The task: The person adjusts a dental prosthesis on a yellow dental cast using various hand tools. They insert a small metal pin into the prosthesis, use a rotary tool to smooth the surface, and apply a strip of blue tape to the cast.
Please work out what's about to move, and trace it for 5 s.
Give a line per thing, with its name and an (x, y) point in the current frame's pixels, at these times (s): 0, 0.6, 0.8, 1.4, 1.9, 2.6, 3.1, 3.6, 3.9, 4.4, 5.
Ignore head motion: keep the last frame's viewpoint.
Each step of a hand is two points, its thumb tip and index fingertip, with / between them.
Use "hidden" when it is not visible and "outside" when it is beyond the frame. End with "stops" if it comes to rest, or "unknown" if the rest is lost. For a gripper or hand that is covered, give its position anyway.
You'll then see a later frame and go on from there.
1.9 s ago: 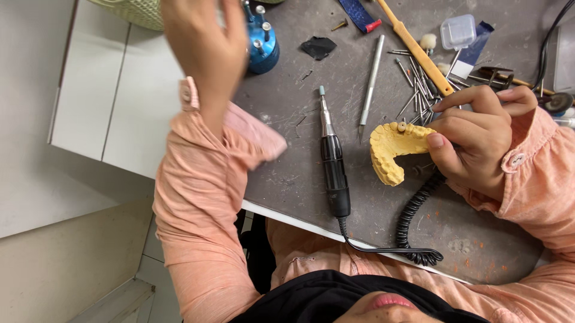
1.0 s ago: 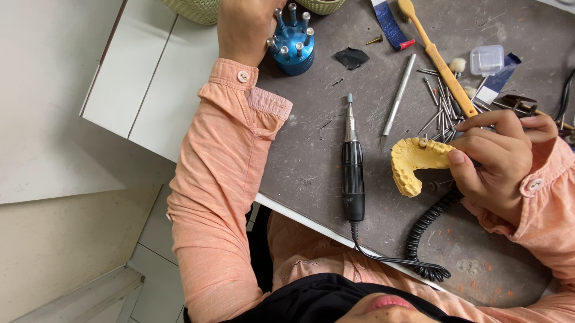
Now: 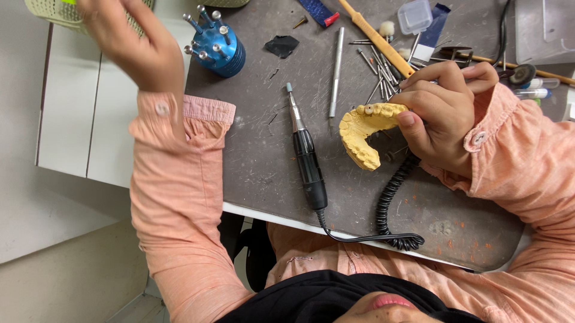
yellow dental cast: (359, 128) (370, 122) (368, 121) (339, 159) (340, 154) (340, 154) (340, 154) (343, 149) (349, 148) (346, 141) (345, 143)
blue and red articulating paper strip: (315, 9) (315, 9) (315, 9) (315, 9) (315, 9) (334, 46) (349, 76) (345, 93) (345, 92) (338, 95) (346, 100)
left hand: (135, 5)/outside (358, 138)/(353, 105) (360, 142)/(357, 110) (311, 88)/(314, 73) (298, 82)/(305, 58) (269, 66)/(283, 49) (304, 97)/(319, 84) (342, 151)/(335, 130) (347, 153)/(336, 136) (343, 137)/(339, 124) (345, 139)/(345, 122)
right hand: (393, 112)/(393, 105) (390, 126)/(388, 100) (387, 126)/(387, 101) (363, 148)/(359, 133) (410, 79)/(404, 72) (345, 49)/(335, 32) (383, 117)/(371, 107) (375, 131)/(367, 117) (379, 124)/(369, 116) (380, 127)/(373, 118) (375, 134)/(364, 125)

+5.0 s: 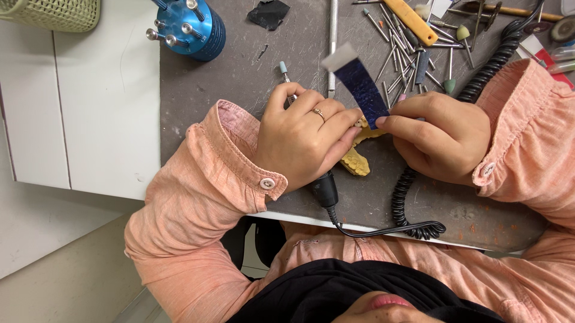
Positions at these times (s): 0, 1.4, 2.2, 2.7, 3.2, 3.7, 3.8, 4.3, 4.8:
yellow dental cast: (358, 144) (350, 149) (350, 150) (354, 147) (352, 150) (349, 155) (348, 156) (347, 142) (350, 143)
blue and red articulating paper strip: (358, 84) (348, 92) (369, 90) (371, 86) (360, 86) (355, 89) (355, 89) (349, 99) (351, 101)
left hand: (356, 133)/(356, 113) (356, 132)/(359, 112) (352, 133)/(357, 117) (352, 131)/(357, 115) (352, 135)/(350, 120) (351, 137)/(346, 124) (351, 137)/(346, 124) (348, 142)/(346, 117) (349, 151)/(338, 123)
right hand: (392, 124)/(381, 117) (383, 144)/(366, 138) (380, 143)/(365, 139) (385, 141)/(365, 135) (384, 126)/(376, 117) (378, 130)/(358, 119) (380, 129)/(360, 119) (387, 123)/(375, 108) (375, 148)/(373, 121)

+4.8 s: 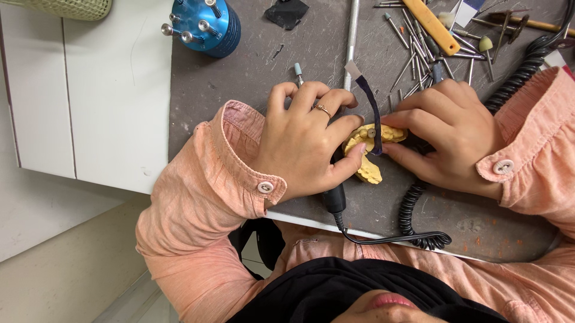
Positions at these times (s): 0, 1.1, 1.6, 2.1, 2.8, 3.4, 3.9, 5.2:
yellow dental cast: (366, 144) (384, 143) (389, 144) stops
blue and red articulating paper strip: (371, 100) (383, 217) (397, 221) (391, 204) (391, 207) (390, 208) (394, 198) (407, 207)
left hand: (363, 151)/(354, 122) (370, 149)/(384, 136) (374, 149)/(385, 136) (370, 154)/(377, 135) (367, 155)/(374, 141) (367, 156)/(378, 140) (371, 163)/(375, 125) (374, 160)/(380, 128)
right hand: (390, 149)/(391, 121) (401, 173)/(405, 168) (393, 183)/(383, 189) (397, 184)/(394, 187) (399, 186)/(391, 189) (402, 187)/(393, 189) (399, 177)/(406, 190) (416, 177)/(418, 179)

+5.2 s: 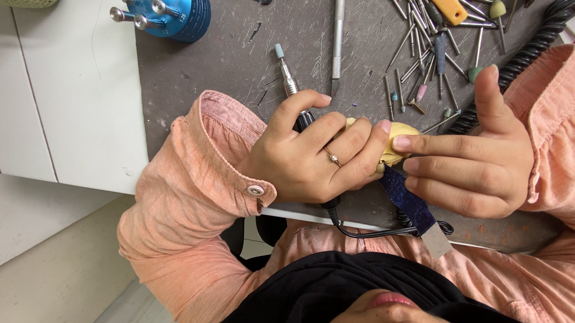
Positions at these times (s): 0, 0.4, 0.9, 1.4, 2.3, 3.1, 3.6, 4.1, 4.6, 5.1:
yellow dental cast: (390, 142) (390, 141) (384, 141) (383, 139) (381, 137) (379, 139) (384, 164) (403, 151) (409, 133) (401, 137)
blue and red articulating paper strip: (411, 205) (410, 207) (399, 191) (401, 189) (410, 196) (419, 196) (433, 188) (453, 106) (437, 91) (493, 119)
left hand: (374, 160)/(380, 124) (373, 161)/(377, 120) (374, 160)/(380, 111) (373, 160)/(374, 107) (374, 157)/(372, 106) (373, 158)/(377, 105) (371, 135)/(371, 114) (394, 153)/(400, 124) (397, 128)/(407, 109) (398, 130)/(403, 108)
right hand: (421, 172)/(423, 175) (420, 173)/(430, 186) (414, 172)/(428, 194) (414, 169)/(424, 190) (424, 160)/(434, 187) (435, 154)/(447, 181) (422, 156)/(441, 161) (456, 105)/(458, 97) (466, 71)/(471, 67) (481, 111)/(503, 106)

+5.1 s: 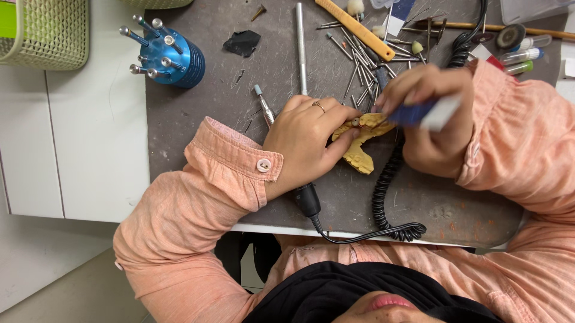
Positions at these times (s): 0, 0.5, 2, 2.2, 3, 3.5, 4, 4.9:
blue and red articulating paper strip: (413, 114) (394, 95) (358, 83) stops
left hand: (354, 134)/(354, 117) (352, 136)/(349, 121) (352, 135)/(347, 121) (352, 137)/(348, 121) (362, 139)/(358, 101) (321, 122)/(351, 90) (319, 120)/(349, 89) (321, 122)/(346, 93)
right hand: (401, 107)/(411, 100) (390, 118)/(403, 106) (444, 53)/(398, 59) (453, 46)/(410, 65) (465, 131)/(490, 90) (437, 148)/(466, 110) (460, 150)/(456, 143) outside/(510, 106)

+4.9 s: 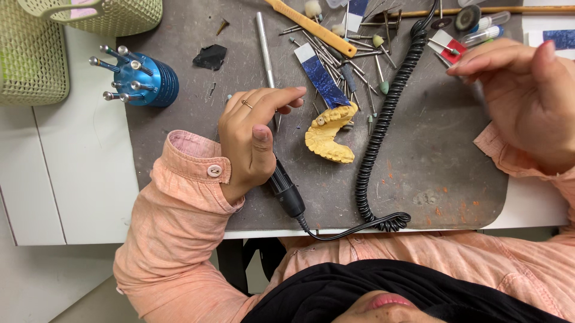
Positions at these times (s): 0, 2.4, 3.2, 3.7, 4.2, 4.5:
left hand: (263, 125)/(299, 93) (267, 171)/(261, 134) (233, 182)/(176, 153) (181, 134)/(160, 78) (122, 147)/(165, 103) (208, 165)/(174, 109)
right hand: (545, 52)/(472, 82) (401, 127)/(395, 126) (459, 157)/(453, 159) (458, 152)/(451, 157) (459, 156)/(454, 161) (451, 159)/(445, 164)

